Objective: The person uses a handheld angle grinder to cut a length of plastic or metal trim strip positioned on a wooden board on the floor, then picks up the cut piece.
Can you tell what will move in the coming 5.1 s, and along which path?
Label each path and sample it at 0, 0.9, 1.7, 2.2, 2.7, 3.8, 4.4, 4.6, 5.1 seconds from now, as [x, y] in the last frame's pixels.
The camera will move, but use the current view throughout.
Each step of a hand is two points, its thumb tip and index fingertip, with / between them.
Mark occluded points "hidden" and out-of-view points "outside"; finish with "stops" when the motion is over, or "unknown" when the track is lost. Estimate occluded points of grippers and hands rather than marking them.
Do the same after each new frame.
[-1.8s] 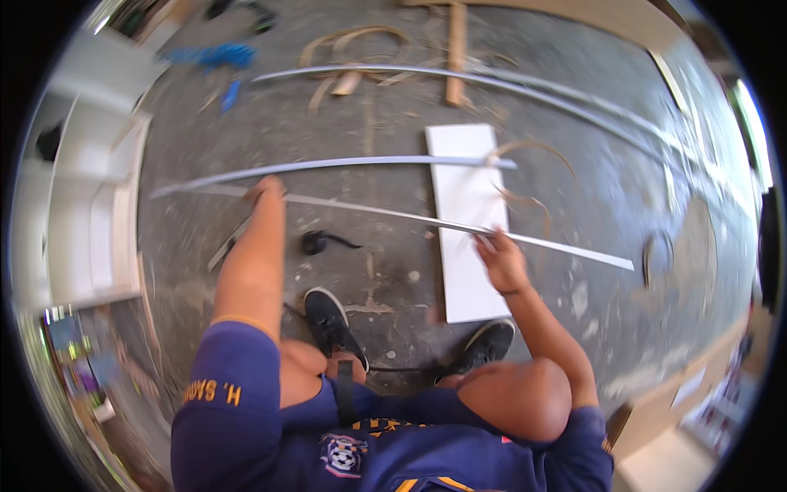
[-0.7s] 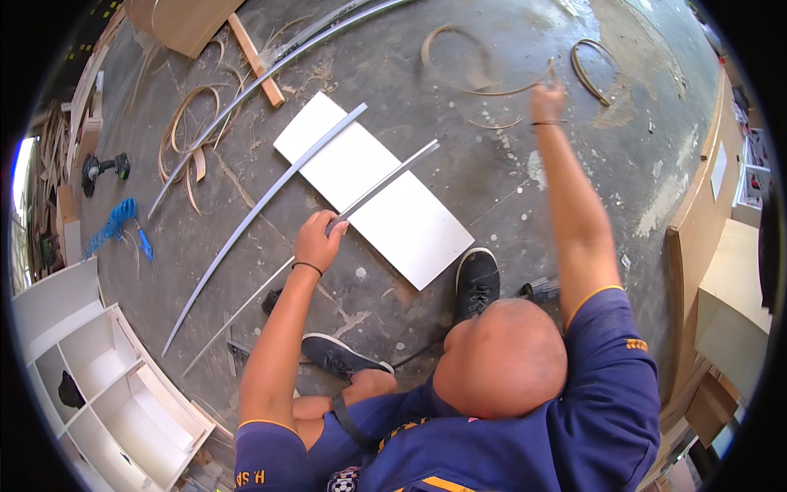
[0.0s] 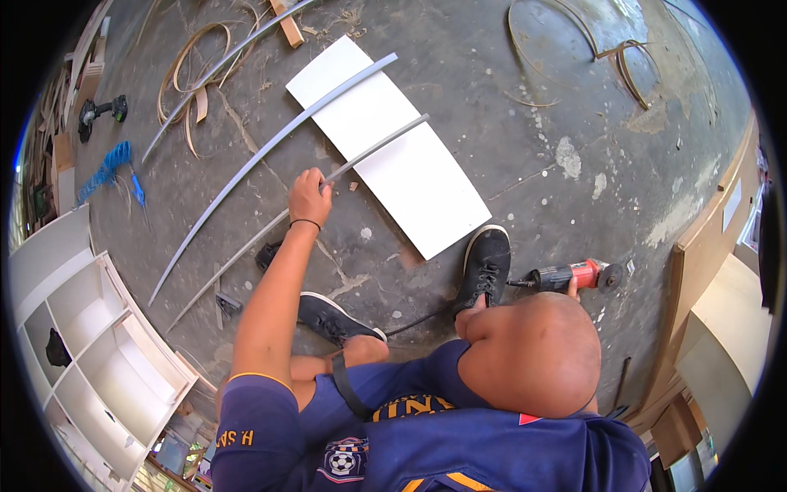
long grey trim strip: [283, 215] [283, 216] [293, 194] [277, 212] stops
red and black angle grinder: [573, 276] [567, 224] [555, 183] [455, 135] [456, 89] [514, 184] [516, 188] stops
left hand: [330, 183]/[320, 181] [330, 192]/[323, 182] [342, 174]/[335, 171] [365, 200]/[341, 174] [410, 195]/[395, 205] [516, 254]/[490, 192] [508, 251]/[495, 192] stops
right hand: [569, 280]/[563, 283] [563, 215]/[576, 203] [568, 155]/[571, 154] [478, 100]/[471, 102] [501, 47]/[488, 47] [532, 164]/[511, 158] [535, 164]/[518, 157] stops

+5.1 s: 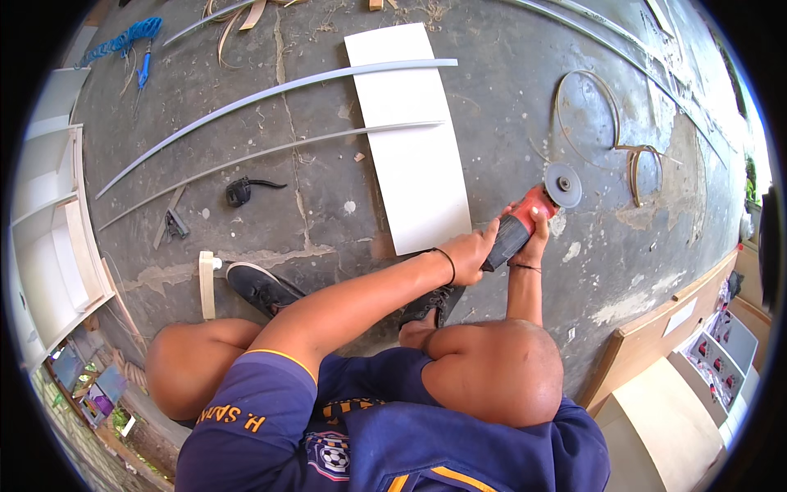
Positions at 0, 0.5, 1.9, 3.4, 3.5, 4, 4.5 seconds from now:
long grey trim strip: [268, 151] [268, 151] [314, 157] [314, 162] stops
red and black angle grinder: [524, 220] [543, 221] [534, 196] [517, 196] stops
left hand: [478, 275]/[489, 218] [399, 180]/[366, 142] [408, 149]/[398, 146] [412, 156]/[400, 153] stops
right hand: [535, 211]/[518, 202] [554, 214]/[542, 201] [520, 198]/[528, 188] [501, 200]/[515, 193] stops

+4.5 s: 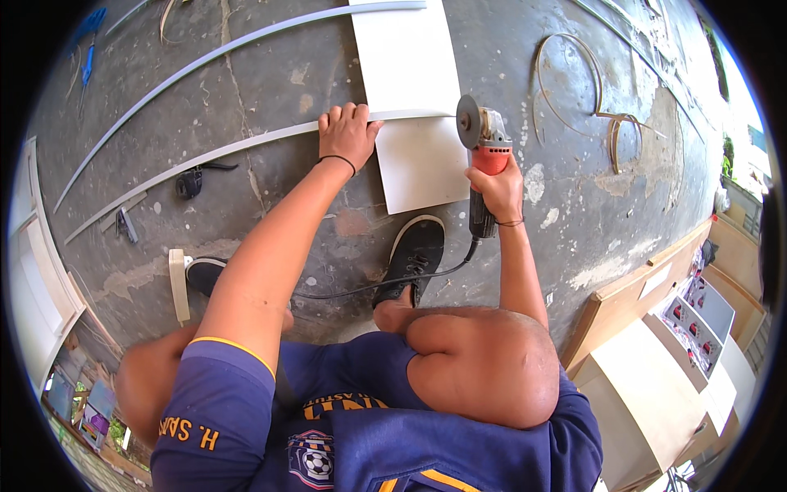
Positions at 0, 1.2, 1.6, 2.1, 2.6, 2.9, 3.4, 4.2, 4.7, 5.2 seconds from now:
right hand: [473, 169]/[486, 160] [472, 169]/[486, 159] [472, 169]/[485, 159] [474, 169]/[487, 160] [473, 169]/[487, 159] [474, 168]/[488, 158] [475, 169]/[489, 159] [479, 168]/[491, 157] [489, 169]/[500, 159] [477, 169]/[490, 160]

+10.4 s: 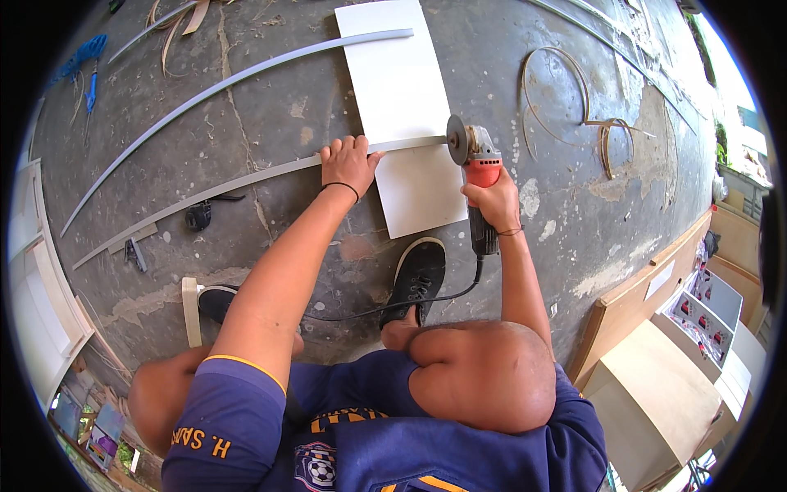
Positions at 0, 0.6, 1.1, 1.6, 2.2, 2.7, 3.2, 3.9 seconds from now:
red and black angle grinder: [482, 177] [483, 176] [483, 175] [482, 174] [481, 173] [481, 173] [480, 175] [495, 186]

